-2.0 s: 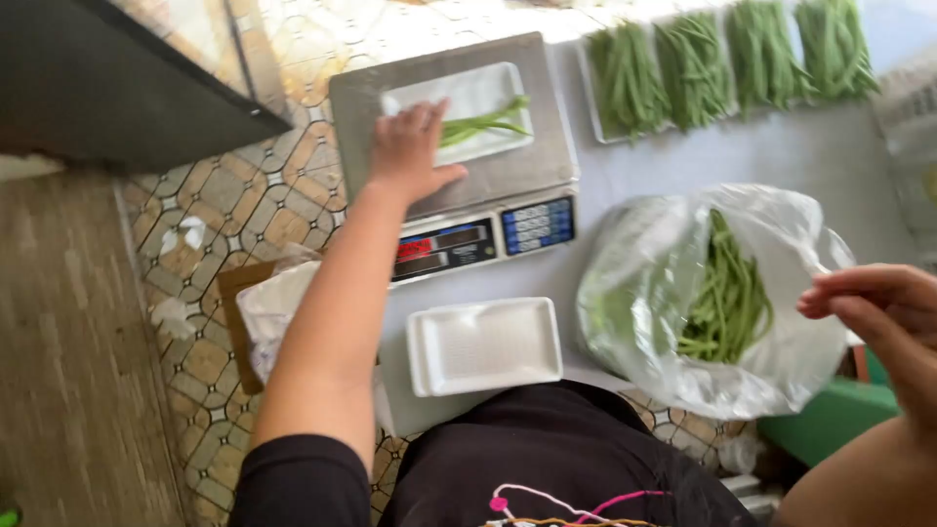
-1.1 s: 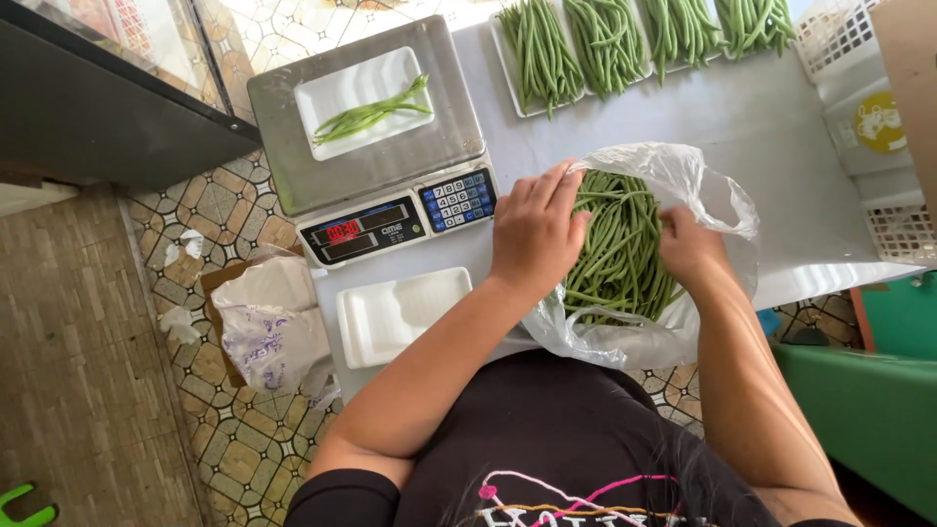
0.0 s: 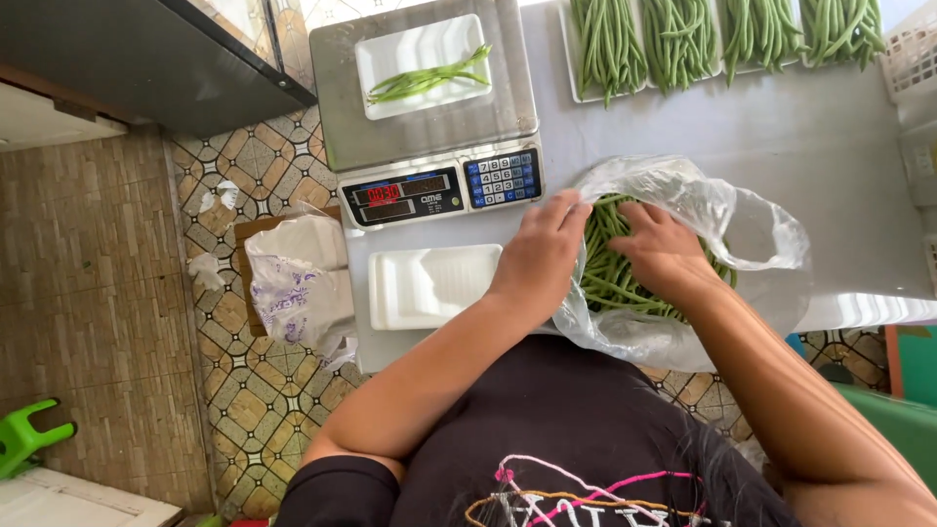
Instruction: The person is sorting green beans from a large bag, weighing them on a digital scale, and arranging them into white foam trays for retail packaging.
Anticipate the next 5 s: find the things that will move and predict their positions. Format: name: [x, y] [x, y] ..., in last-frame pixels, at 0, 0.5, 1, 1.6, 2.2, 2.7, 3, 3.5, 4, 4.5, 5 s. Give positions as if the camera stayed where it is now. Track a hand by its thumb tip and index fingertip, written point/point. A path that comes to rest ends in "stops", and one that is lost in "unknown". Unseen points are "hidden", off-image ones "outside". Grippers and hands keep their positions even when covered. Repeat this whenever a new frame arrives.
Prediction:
small bunch of green beans: hidden hidden hidden [700, 255] [637, 233] [681, 241] [669, 225] [661, 225] [653, 227] [632, 240] [606, 227]
left hand: [564, 255]/[584, 211] [602, 275]/[606, 275] [564, 272]/[573, 288] [611, 269]/[613, 243] [590, 176]/[616, 176] [621, 209]/[629, 208] [649, 222]/[648, 194] [646, 222]/[647, 189] [642, 219]/[645, 195] [632, 209]/[632, 187] [605, 197]/[618, 182]
right hand: [638, 245]/[602, 249] [581, 262]/[568, 256] [567, 271]/[569, 262] [684, 256]/[668, 253] [631, 262]/[629, 252] [669, 252]/[658, 225] [663, 229]/[657, 220] [654, 218]/[658, 198] [658, 215]/[669, 207] [643, 206]/[637, 200] [637, 215]/[636, 216]

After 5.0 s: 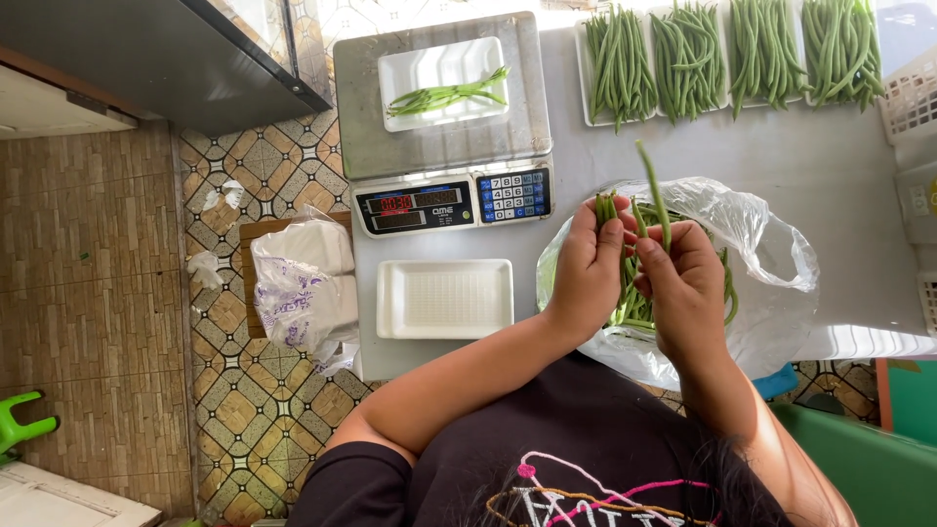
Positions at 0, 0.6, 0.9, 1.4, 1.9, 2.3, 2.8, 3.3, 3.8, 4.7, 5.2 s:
small bunch of green beans: [615, 249] [602, 240] [610, 237] [571, 222] [448, 101] [456, 84] [462, 101] [465, 75] [449, 83] stops
left hand: [614, 220]/[628, 206] [596, 207]/[608, 191] [593, 201]/[599, 184] [554, 198]/[557, 176] [395, 77]/[401, 75] [424, 74]/[419, 58] [410, 93]/[423, 92] [429, 77]/[433, 56] [594, 286]/[605, 248] [586, 283]/[598, 261] [644, 350]/[642, 359]
right hand: [645, 239]/[644, 239] [704, 216]/[671, 221] [635, 251]/[628, 242] [583, 249]/[585, 267] [464, 129]/[472, 122] [462, 87]/[468, 83] [461, 93]/[456, 67] [557, 214]/[525, 182] [667, 294]/[667, 285] [618, 241]/[634, 241] [709, 297]/[724, 296]

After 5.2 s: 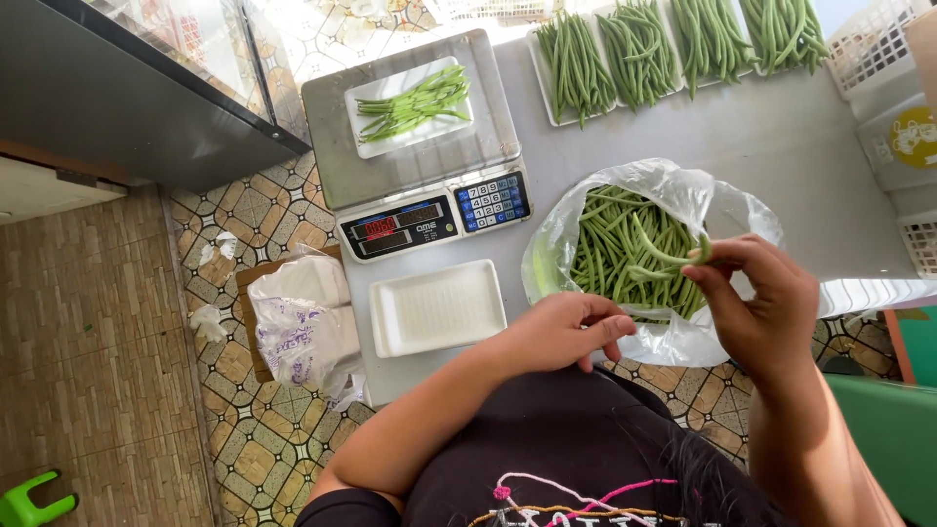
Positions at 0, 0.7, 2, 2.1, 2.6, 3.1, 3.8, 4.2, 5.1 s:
gathered bundle of green beans: [671, 255] [646, 304] [589, 305] [612, 299] [660, 273] [638, 276] [556, 301] [587, 283] [618, 256]
left hand: [632, 325]/[633, 336] [621, 258]/[647, 248] [578, 264]/[590, 257] [594, 258]/[613, 244] [673, 287]/[684, 274] [646, 294]/[647, 287] [549, 265]/[566, 259] [587, 253]/[602, 253] [631, 233]/[646, 226]
right hand: [685, 264]/[699, 261] [677, 337]/[683, 330] [717, 346]/[718, 342] [702, 351]/[699, 346] [666, 293]/[652, 273] [643, 281]/[639, 270] [641, 275]/[636, 259] [638, 283]/[634, 269] [628, 251]/[615, 246]

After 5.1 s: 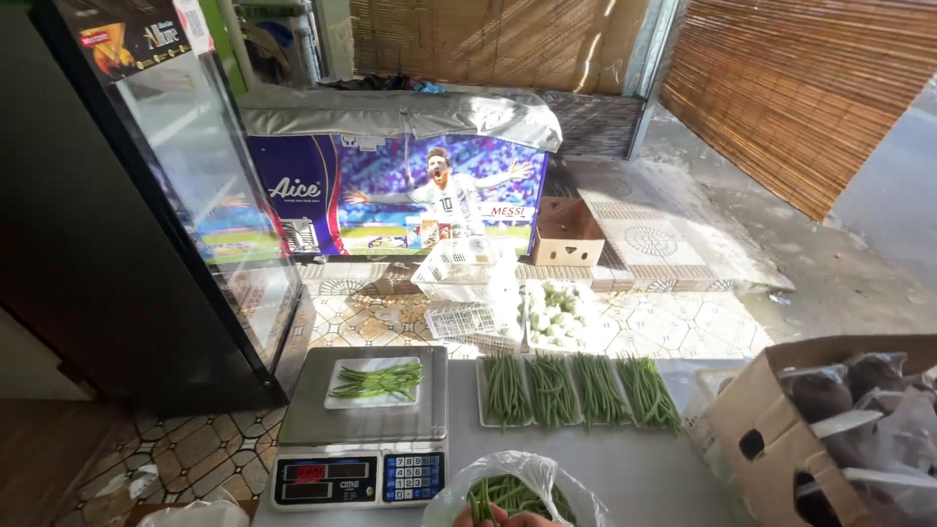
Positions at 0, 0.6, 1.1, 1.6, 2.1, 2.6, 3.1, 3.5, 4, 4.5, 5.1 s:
gathered bundle of green beans: [483, 508] [476, 484] [432, 485] [401, 501] [450, 512] [483, 517] [372, 507] outside outside [466, 525] [454, 501]
handful of long green beans: hidden hidden hidden hidden hidden hidden hidden hidden outside [564, 491] [592, 462]
left hand: [494, 487]/[508, 487] [482, 470]/[500, 470] [423, 463]/[442, 465] [393, 481]/[409, 478] [449, 485]/[465, 487] [471, 481]/[484, 485] [345, 470]/[358, 459] [354, 523]/[364, 514] [376, 515]/[386, 508] [462, 475]/[475, 472] [453, 452]/[469, 449]
right hand: [496, 510]/[490, 506] [488, 498]/[490, 503] outside outside [521, 519]/[513, 501] [493, 508]/[494, 479] outside [453, 524]/[450, 523] outside/[481, 525] [540, 487]/[542, 484] [583, 450]/[579, 454]

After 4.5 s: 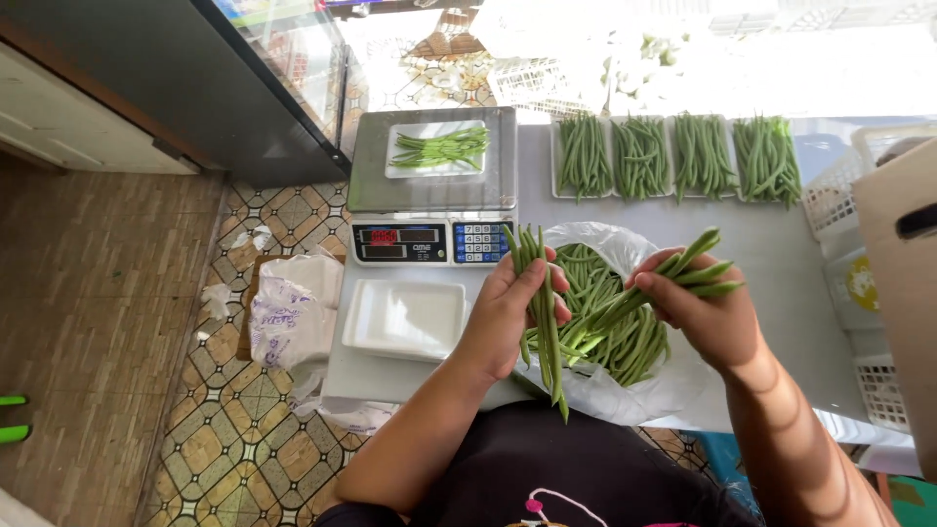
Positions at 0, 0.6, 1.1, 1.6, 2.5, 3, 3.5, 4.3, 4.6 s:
gathered bundle of green beans: [540, 307] [529, 286] [541, 308] [541, 313] [530, 304] [464, 277] [531, 276] [548, 282] [554, 283]
handful of long green beans: [659, 281] [709, 253] [695, 255] [661, 275] [647, 310] [718, 324] [593, 308] stops
left hand: [538, 261]/[552, 258] [528, 237]/[547, 234] [536, 271]/[548, 264] [532, 277]/[541, 275] [547, 277]/[543, 277] [467, 243]/[464, 242] [566, 268]/[561, 258] [550, 266]/[556, 261] [566, 272]/[561, 258]
right hand: [630, 276]/[631, 272] [699, 239]/[693, 243] [715, 231]/[711, 243] [687, 260]/[677, 271] [665, 305]/[650, 307] [734, 311]/[723, 317] [566, 304]/[573, 300] [573, 291]/[579, 292] [566, 281]/[571, 295]

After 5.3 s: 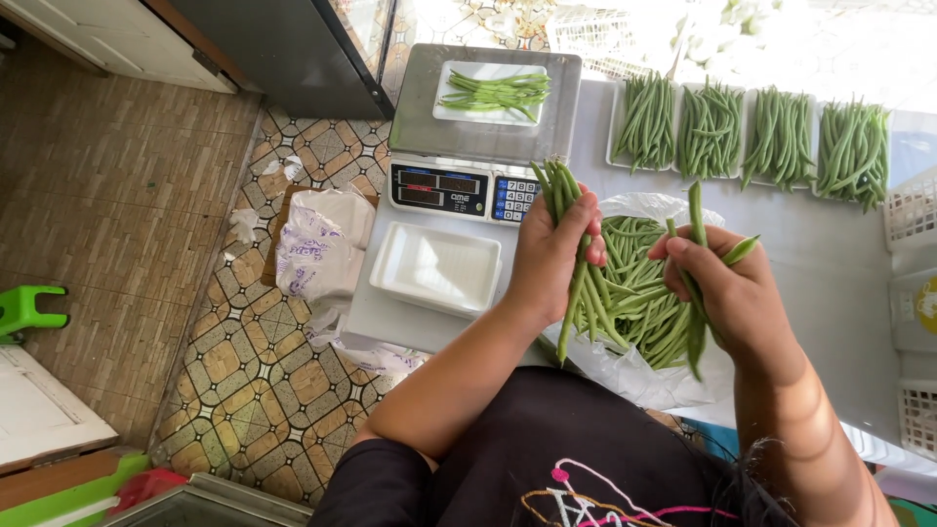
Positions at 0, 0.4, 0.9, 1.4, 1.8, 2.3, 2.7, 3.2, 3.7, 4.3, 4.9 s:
gathered bundle of green beans: [574, 249] [523, 230] [593, 251] [542, 214] [564, 220] [533, 232] [590, 265] [610, 269] [593, 242] [583, 259] [522, 220]
handful of long green beans: [698, 275] [759, 264] [671, 294] [674, 288] [662, 281] [721, 242] [744, 246] [708, 260] [674, 261] [663, 253] hidden
left hand: [590, 199]/[586, 204] [493, 173]/[504, 183] [651, 239]/[653, 225] [571, 166]/[572, 167] [587, 177]/[585, 176] [544, 172]/[553, 212] [637, 263]/[629, 261] [660, 278]/[660, 259] [642, 231]/[635, 230] [622, 232]/[609, 241] [544, 190]/[541, 204]
right hand: [672, 241]/[653, 259] [744, 226]/[728, 239] [641, 309]/[635, 298] [651, 273]/[630, 270] [635, 255]/[619, 254] [719, 218]/[711, 204] [777, 198]/[788, 195] [767, 221]/[768, 228] [657, 240]/[649, 232] [612, 258]/[624, 248] [546, 240]/[554, 212]

